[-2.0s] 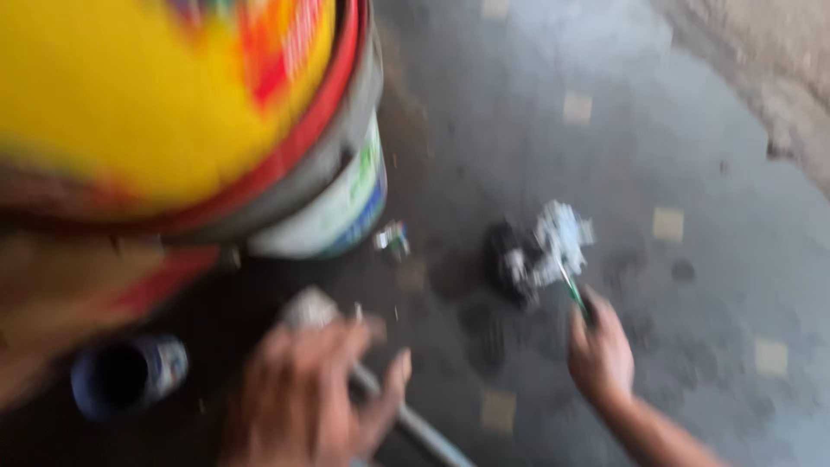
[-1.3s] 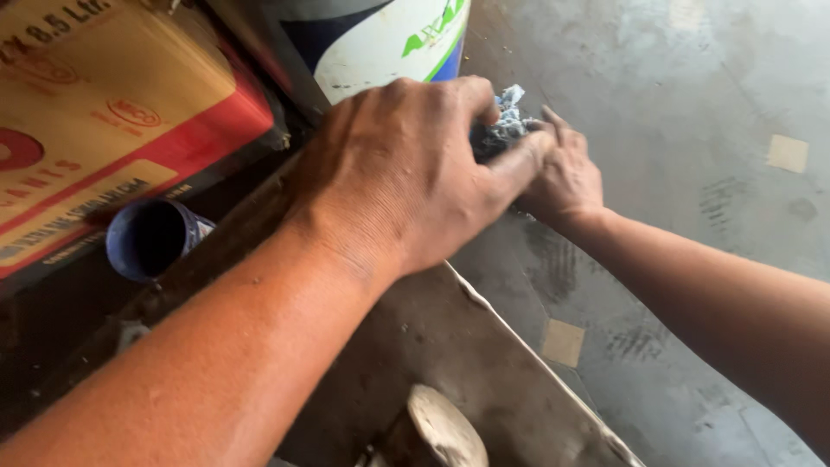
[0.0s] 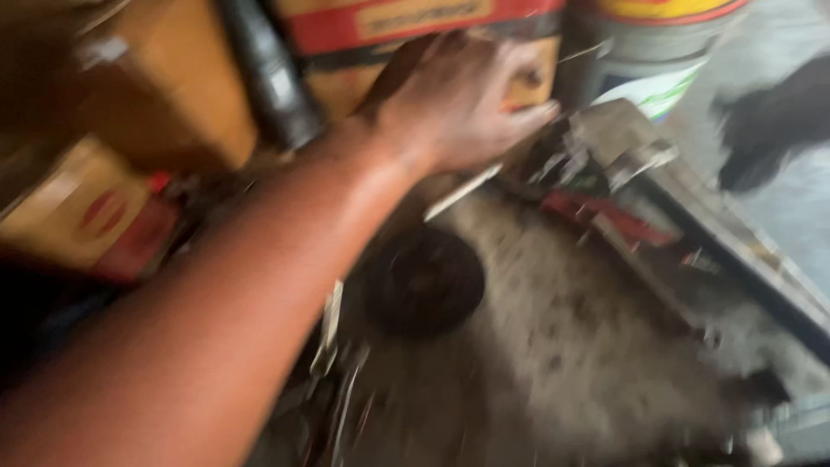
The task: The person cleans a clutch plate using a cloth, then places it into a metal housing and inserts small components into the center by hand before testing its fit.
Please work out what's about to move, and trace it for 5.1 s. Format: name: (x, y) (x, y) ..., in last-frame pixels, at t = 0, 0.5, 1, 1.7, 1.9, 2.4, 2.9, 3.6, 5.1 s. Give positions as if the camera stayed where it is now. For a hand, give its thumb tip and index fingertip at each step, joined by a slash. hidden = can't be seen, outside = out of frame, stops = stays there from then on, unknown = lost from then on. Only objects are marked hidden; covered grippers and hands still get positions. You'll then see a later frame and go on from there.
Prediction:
green-handled screwdriver: hidden (361, 281) outside (417, 439) (441, 390) stops
blue-white and dark bundle of rags: hidden (357, 146) (309, 369) (324, 296) (351, 331) (312, 289) (353, 287) (354, 437) outside
small dark piece of cloth: hidden hidden hidden hidden hidden hidden hidden (347, 103) (493, 130)
left hand: (566, 109)/(543, 63) (333, 144)/(325, 122) (232, 342)/(301, 314) (191, 200)/(281, 195) (230, 212)/(314, 197) (148, 159)/(217, 160) (280, 183)/(319, 174) (422, 302)/(428, 249) outside
right hand: (613, 114)/(616, 85) (408, 202)/(375, 148) (330, 375)/(342, 273) (461, 229)/(452, 180) (410, 190)/(417, 174) (304, 226)/(298, 206) (319, 187)/(316, 165) (307, 1)/(289, 44) (495, 121)/(500, 118)

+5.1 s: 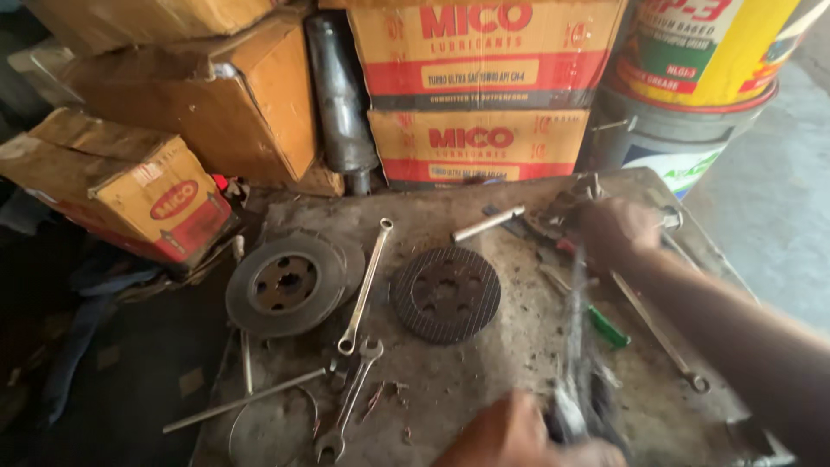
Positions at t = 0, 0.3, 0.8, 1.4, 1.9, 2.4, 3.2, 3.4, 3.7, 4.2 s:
blue-white and dark bundle of rags: (581, 413) (132, 436) (54, 394) (279, 388) stops
small dark piece of cloth: (584, 231) (566, 236) (536, 245) (499, 257) (498, 283) (485, 261) (447, 254) (443, 258) (447, 262) (441, 245)
clutch plate with grid-patterned rim: (446, 293) (446, 293) (446, 293) (446, 293) (452, 303) (447, 257) (448, 283) (446, 280) (450, 275) (447, 271)
left hand: (592, 420)/(588, 427) (400, 362)/(396, 362) (189, 366)/(189, 372) (434, 267)/(405, 264) (439, 273)/(403, 276) (423, 240)/(418, 245) (407, 231)/(422, 247) (407, 235)/(415, 251) (417, 236)/(428, 258) (412, 238)/(437, 250)
right hand: (586, 224)/(590, 224) (620, 193)/(623, 192) (613, 193)/(615, 195) (484, 259)/(485, 257) (485, 280)/(509, 277) (488, 243)/(492, 243) (437, 250)/(445, 231) (443, 252)/(443, 236) (440, 255)/(441, 251) (443, 246)/(439, 236)

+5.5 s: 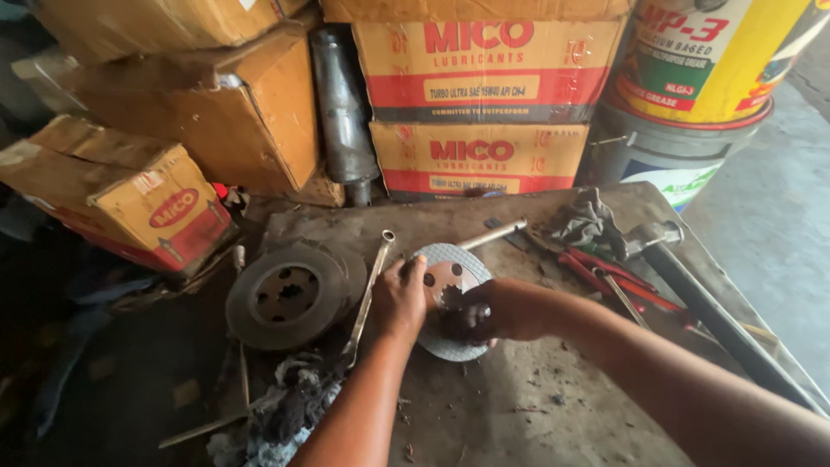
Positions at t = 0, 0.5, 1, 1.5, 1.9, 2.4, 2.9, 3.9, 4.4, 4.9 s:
small dark piece of cloth: (460, 319) (480, 318) (467, 326) (483, 304) (490, 298) (474, 243) (491, 255) (499, 285) (492, 274) (435, 329)
clutch plate with grid-patterned rim: (450, 300) (444, 301) (451, 304) (455, 299) (452, 298) (466, 295) (467, 304) (457, 295) (456, 292) (446, 288)
left hand: (421, 256)/(419, 268) (417, 255)/(408, 266) (422, 258)/(410, 267) (424, 260)/(422, 275) (426, 257)/(418, 274) (441, 250)/(435, 263) (443, 259)/(433, 273) (432, 253)/(426, 266) (429, 250)/(422, 264) (416, 249)/(410, 263)
right hand: (472, 331)/(471, 318) (486, 301)/(493, 302) (464, 329)/(465, 324) (482, 315)/(485, 304) (490, 306)/(496, 297) (476, 244)/(478, 235) (480, 248)/(486, 243) (491, 290)/(498, 283) (488, 282)/(501, 269) (425, 354)/(424, 325)

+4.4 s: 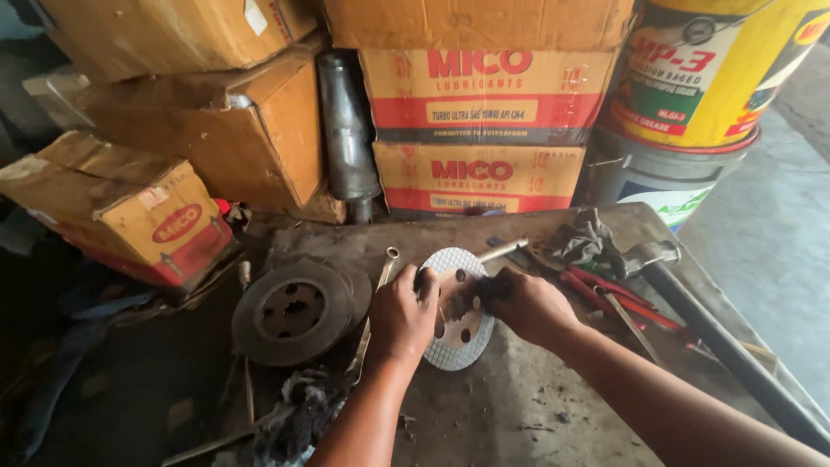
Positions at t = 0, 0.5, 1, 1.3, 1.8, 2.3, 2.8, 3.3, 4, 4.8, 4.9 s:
small dark piece of cloth: (490, 292) (436, 344) (448, 339) (469, 333) (436, 304) (497, 329) (487, 335) (481, 290) (459, 328) (486, 270) (484, 271)
clutch plate with grid-patterned rim: (456, 309) (446, 305) (447, 308) (442, 310) (454, 333) (462, 316) (480, 319) (483, 315) (468, 324) (491, 321) (493, 320)
left hand: (431, 267)/(423, 281) (418, 266)/(411, 279) (417, 271)/(409, 285) (409, 271)/(403, 285) (417, 284)/(425, 297) (420, 289)/(415, 306) (444, 293)/(436, 301) (447, 289)/(439, 296) (435, 283)/(430, 288) (475, 306)/(457, 292) (474, 307)/(456, 284)
right hand: (486, 300)/(499, 288) (426, 369)/(425, 341) (433, 356)/(427, 334) (479, 350)/(479, 331) (424, 321)/(424, 312) (510, 345)/(500, 332) (482, 349)/(470, 326) (493, 294)/(489, 281) (463, 340)/(455, 321) (476, 268)/(482, 247) (483, 270)/(484, 260)

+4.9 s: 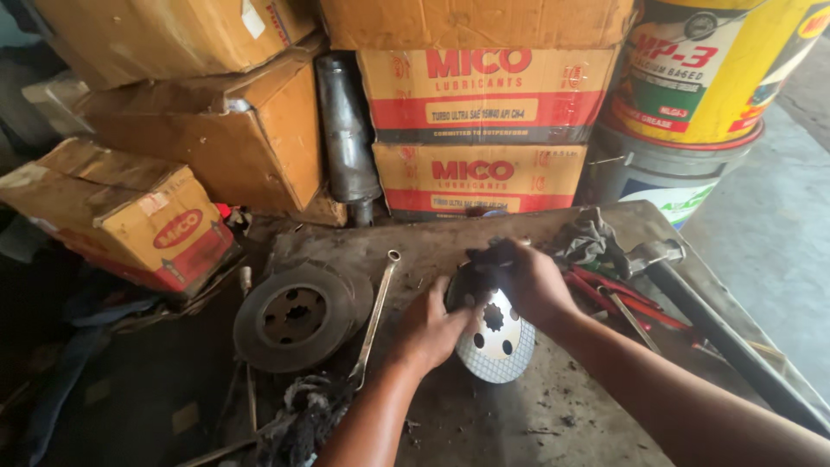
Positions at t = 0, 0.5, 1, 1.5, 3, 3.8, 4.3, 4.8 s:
small dark piece of cloth: (484, 270) (502, 316) (536, 281) (470, 258) (460, 328) (533, 324) (523, 265) (460, 389)
clutch plate with grid-patterned rim: (493, 319) (479, 316) (469, 320) (475, 340) (412, 280) (437, 298) (440, 303) (449, 313)
left hand: (474, 307)/(456, 284) (455, 299)/(439, 289) (438, 303)/(415, 292) (456, 248)/(474, 252) (386, 229)/(399, 259) (423, 247)/(436, 277) (416, 252)/(431, 274) (416, 267)/(435, 278)
right hand: (483, 269)/(483, 259) (495, 331)/(501, 312) (528, 302)/(525, 291) (461, 263)/(460, 244) (452, 326)/(457, 323) (531, 347)/(516, 338) (531, 257)/(517, 254) (436, 386)/(420, 362)

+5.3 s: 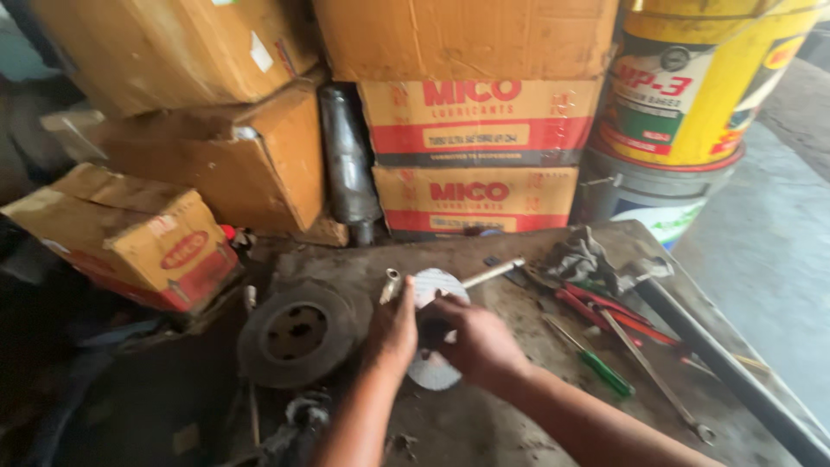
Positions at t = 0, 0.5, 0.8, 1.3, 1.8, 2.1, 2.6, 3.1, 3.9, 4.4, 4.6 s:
small dark piece of cloth: (434, 326) (439, 310) (450, 304) (451, 298) (445, 319) (418, 331) (456, 322) (448, 349) (450, 331) (458, 297) (437, 312)
left hand: (403, 282)/(412, 294) (420, 283)/(423, 286) (428, 274)/(433, 297) (424, 287)/(419, 300) (405, 284)/(400, 287) (405, 281)/(404, 294) (409, 281)/(407, 294) (406, 280)/(407, 294) (406, 290)/(408, 305) (412, 273)/(417, 316) (416, 283)/(427, 307)
right hand: (431, 345)/(420, 318) (437, 323)/(434, 301) (441, 316)/(441, 297) (445, 309)/(451, 291) (446, 337)/(451, 314) (413, 360)/(409, 334) (460, 328)/(460, 318) (462, 358)/(450, 350) (460, 327)/(463, 315) (463, 293)/(470, 285) (423, 305)/(416, 307)

